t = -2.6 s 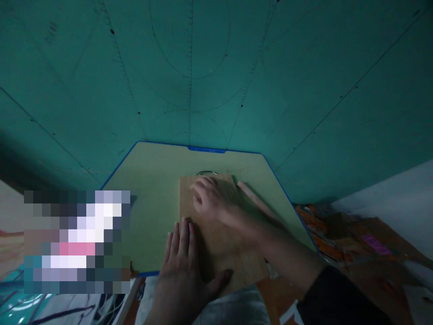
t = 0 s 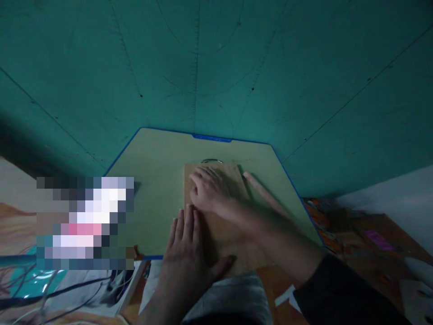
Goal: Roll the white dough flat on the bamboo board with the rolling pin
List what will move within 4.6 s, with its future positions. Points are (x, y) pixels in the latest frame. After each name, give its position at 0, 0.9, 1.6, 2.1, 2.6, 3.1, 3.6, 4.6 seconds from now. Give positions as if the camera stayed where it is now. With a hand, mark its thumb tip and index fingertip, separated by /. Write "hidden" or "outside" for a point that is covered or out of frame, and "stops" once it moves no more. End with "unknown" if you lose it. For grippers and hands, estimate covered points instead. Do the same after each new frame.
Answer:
white dough: hidden (207, 208) (212, 220) (211, 185) (233, 212) (226, 183) (234, 205) (245, 198)
left hand: (227, 255)/(198, 208) (228, 255)/(200, 208) (222, 245)/(199, 206) (226, 249)/(195, 205) (226, 246)/(196, 205) (222, 248)/(196, 206) (226, 247)/(202, 207) (189, 203)/(185, 187)
right hand: (192, 185)/(190, 180) (186, 184)/(187, 184) (205, 231)/(200, 205) (199, 173)/(194, 168) (236, 217)/(232, 211) (224, 166)/(221, 164) (235, 211)/(232, 193) (247, 201)/(244, 189)

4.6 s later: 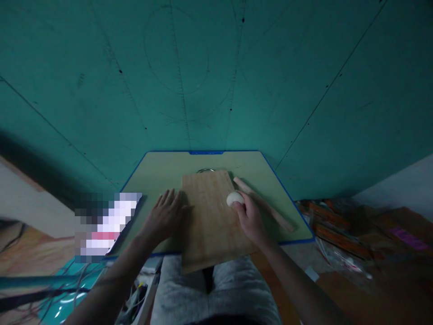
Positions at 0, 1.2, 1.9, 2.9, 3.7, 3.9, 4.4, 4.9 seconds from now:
white dough: (235, 200) (233, 202) (234, 201) (217, 214) (214, 200) (208, 213) (230, 189) hidden
left hand: (187, 209)/(184, 197) (172, 247)/(180, 238) (170, 241)/(173, 243) (182, 217)/(207, 226) (204, 203)/(215, 200) (194, 193)/(211, 195) (176, 226)/(179, 213) (192, 237)/(182, 218)
right hand: (236, 202)/(234, 192) (232, 203)/(232, 194) (232, 203)/(232, 194) (211, 213)/(210, 206) (201, 197)/(201, 196) (200, 210)/(199, 209) (226, 180)/(226, 178) (206, 201)/(207, 204)

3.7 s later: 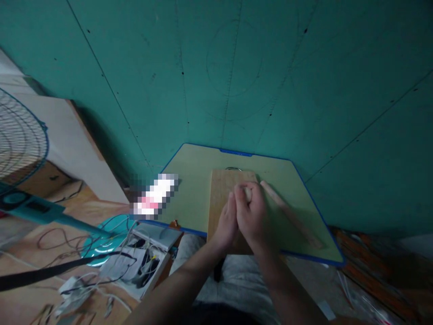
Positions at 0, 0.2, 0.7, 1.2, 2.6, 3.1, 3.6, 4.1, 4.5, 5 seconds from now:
white dough: (247, 194) (240, 204) (261, 188) hidden hidden (235, 194) (213, 190) hidden hidden hidden
left hand: (236, 195)/(244, 196) (226, 184)/(241, 190) (210, 208)/(210, 199) (218, 224)/(210, 205) (239, 237)/(216, 203) (230, 225)/(214, 199) (211, 207)/(210, 193) (233, 177)/(230, 171) (214, 178)/(215, 180) (198, 195)/(200, 192)
right hand: (238, 187)/(237, 188) (236, 199)/(235, 198) (258, 179)/(258, 178) (235, 195)/(234, 198) (209, 184)/(207, 178) (239, 197)/(231, 189) (212, 174)/(205, 167) (248, 196)/(243, 189) stops

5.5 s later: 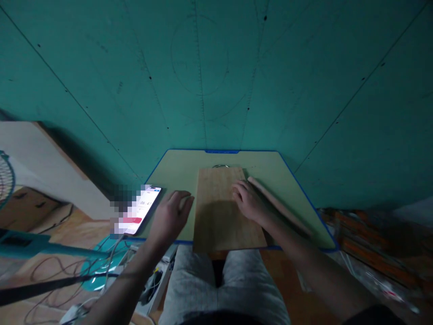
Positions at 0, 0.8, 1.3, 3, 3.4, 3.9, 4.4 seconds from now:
left hand: (193, 201)/(194, 201) (228, 174)/(226, 176) (224, 210)/(228, 203) (366, 218)/(368, 210) (221, 185)/(229, 182) (236, 207)/(236, 207) (218, 178)/(220, 175)
right hand: (235, 192)/(229, 188) (238, 192)/(232, 183) (237, 193)/(235, 197) (359, 211)/(363, 198) (277, 209)/(281, 210) (285, 205)/(285, 207) (280, 209)/(282, 208)

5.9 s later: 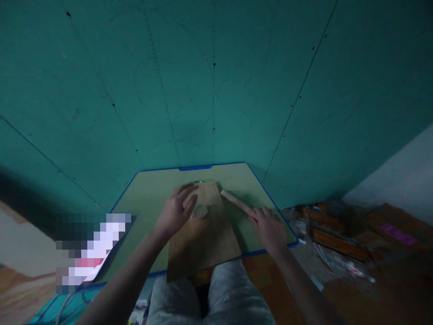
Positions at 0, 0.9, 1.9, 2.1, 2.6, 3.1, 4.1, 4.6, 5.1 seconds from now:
wooden rolling pin: (248, 211) (247, 212) (228, 219) (222, 221) (184, 214) (188, 209) (187, 233) (190, 217) (190, 205)
left hand: (198, 198)/(202, 191) (210, 206)/(210, 204) (185, 230)/(184, 215) (178, 231)/(176, 213) (180, 217)/(177, 214) (180, 205)/(181, 208) (183, 246)/(178, 224) (185, 216)/(179, 203) (180, 200)/(178, 196)

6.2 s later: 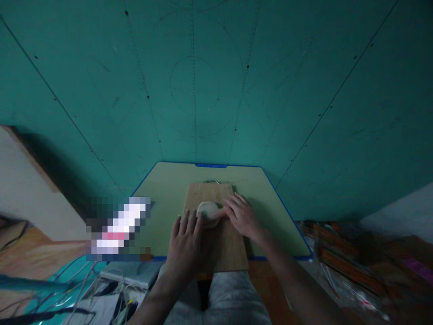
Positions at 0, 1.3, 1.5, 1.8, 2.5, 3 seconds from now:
wooden rolling pin: (212, 217) (224, 219) (224, 216) (222, 212) (202, 223) (164, 202)
left hand: (206, 234)/(202, 215) (230, 194)/(227, 194) (232, 189)/(228, 191) (225, 189)/(222, 188) (179, 222)/(183, 218) (165, 215)/(165, 217)
right hand: (225, 207)/(223, 201) (233, 226)/(229, 210) (234, 220)/(231, 210) (233, 216)/(230, 208) (224, 203)/(217, 197) (201, 235)/(200, 211)

